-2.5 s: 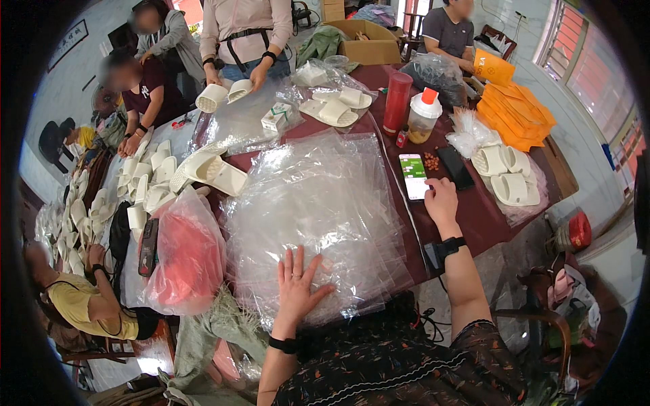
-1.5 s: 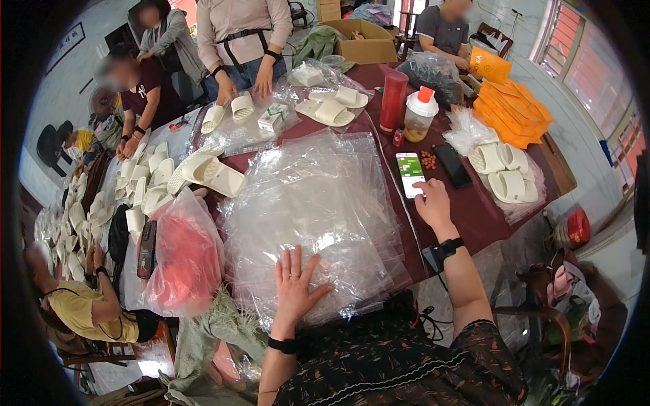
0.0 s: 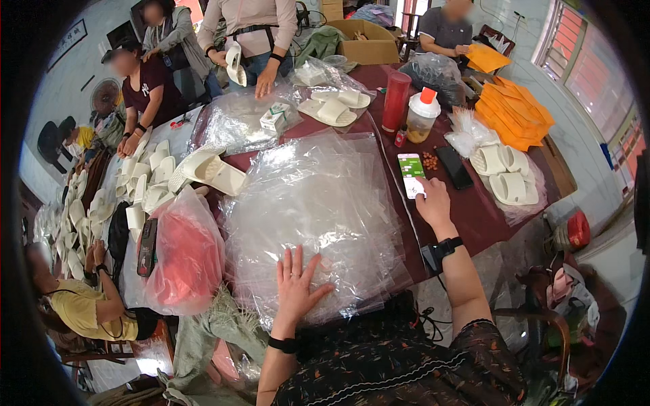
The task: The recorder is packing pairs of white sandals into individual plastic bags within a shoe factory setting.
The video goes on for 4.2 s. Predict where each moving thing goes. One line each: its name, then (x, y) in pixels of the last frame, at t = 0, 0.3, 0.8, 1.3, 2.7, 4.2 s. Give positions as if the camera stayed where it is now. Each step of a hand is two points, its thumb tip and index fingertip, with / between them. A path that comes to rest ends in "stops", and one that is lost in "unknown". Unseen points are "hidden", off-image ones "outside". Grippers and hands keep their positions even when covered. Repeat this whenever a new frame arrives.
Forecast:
right hand: (422, 193)/(418, 182) (420, 193)/(416, 179) (415, 193)/(411, 182) (420, 193)/(416, 187) (415, 191)/(410, 181) (433, 188)/(431, 177)

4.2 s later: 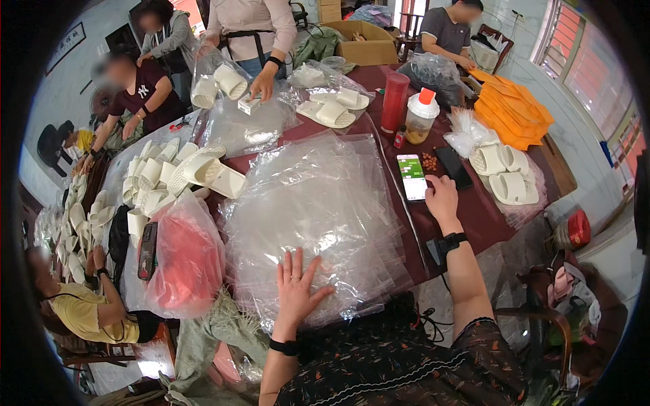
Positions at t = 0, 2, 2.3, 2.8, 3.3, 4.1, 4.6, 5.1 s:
white slide sandal: (218, 178) (218, 178) (218, 178) (218, 178) (218, 178) (218, 178) (218, 178) (200, 159)
left hand: (331, 289)/(317, 259) (332, 289)/(317, 258) (332, 288)/(317, 259) (331, 289)/(316, 259) (331, 289)/(316, 258) (285, 275)/(274, 236) (215, 182)/(219, 182) (206, 156)/(210, 154)
right hand: (432, 189)/(430, 177) (418, 196)/(413, 186) (431, 187)/(430, 173) (432, 187)/(430, 176) (352, 259)/(341, 247) (337, 278)/(335, 260) stops

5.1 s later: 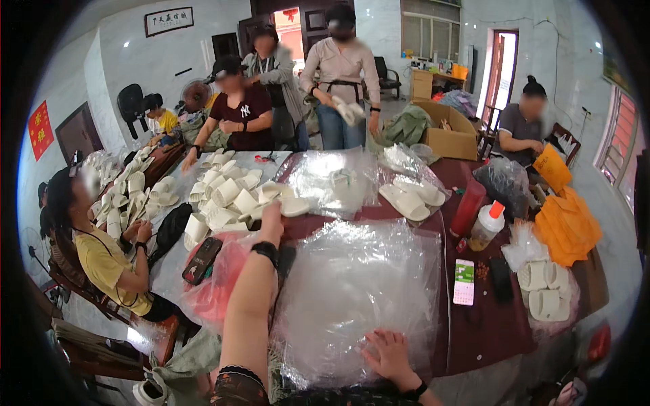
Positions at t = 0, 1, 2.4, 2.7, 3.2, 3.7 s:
white slide sandal: (284, 205) (391, 309) (390, 295) (390, 298) (389, 294) (458, 279)
white slide sandal: (266, 195) (334, 300) (343, 308) (344, 307) (347, 308) (431, 296)
left hand: (285, 200)/(289, 199) (373, 319)/(375, 311) (335, 327)/(320, 310) (340, 329)/(323, 313) (341, 354)/(334, 328) (349, 347)/(345, 315)
right hand: (366, 351)/(371, 335) (360, 347)/(366, 330) (369, 331)/(396, 303) (372, 323)/(390, 302) (361, 300)/(371, 291) (450, 288)/(452, 282)

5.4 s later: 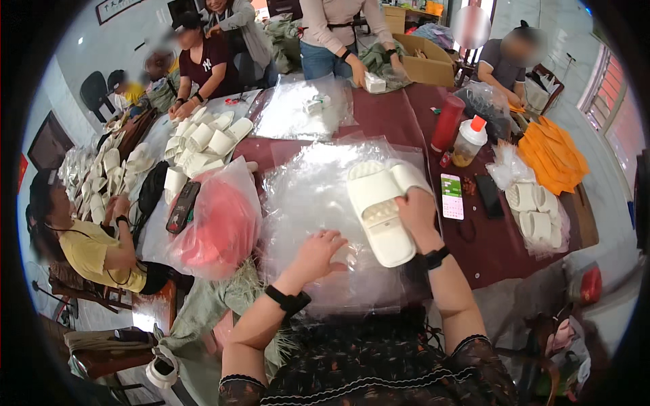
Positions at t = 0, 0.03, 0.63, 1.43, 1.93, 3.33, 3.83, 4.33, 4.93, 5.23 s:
white slide sandal: (412, 183) (417, 183) (430, 227) (407, 230) (408, 244) (396, 219) (401, 238) (381, 266) (409, 249) (398, 229)
white slide sandal: (380, 212) (385, 211) (408, 276) (380, 270) (382, 282) (376, 260) (384, 294) (376, 315) (382, 290) (374, 276)
left hand: (344, 267)/(347, 238) (344, 265)/(346, 239) (331, 214)/(335, 220) (329, 219)/(333, 214) (339, 221)/(341, 208) (308, 271)/(315, 232) (331, 251)/(331, 231) (337, 225)/(327, 222) (350, 250)/(351, 228) (376, 257)/(380, 244)
right hand: (398, 199)/(406, 200) (404, 198)/(412, 200) (429, 255)/(426, 239) (396, 258)/(404, 253) (397, 270)/(404, 264) (393, 244)/(397, 240) (405, 270)/(399, 254) (390, 296)/(388, 284) (400, 276)/(408, 272) (389, 258)/(398, 256)

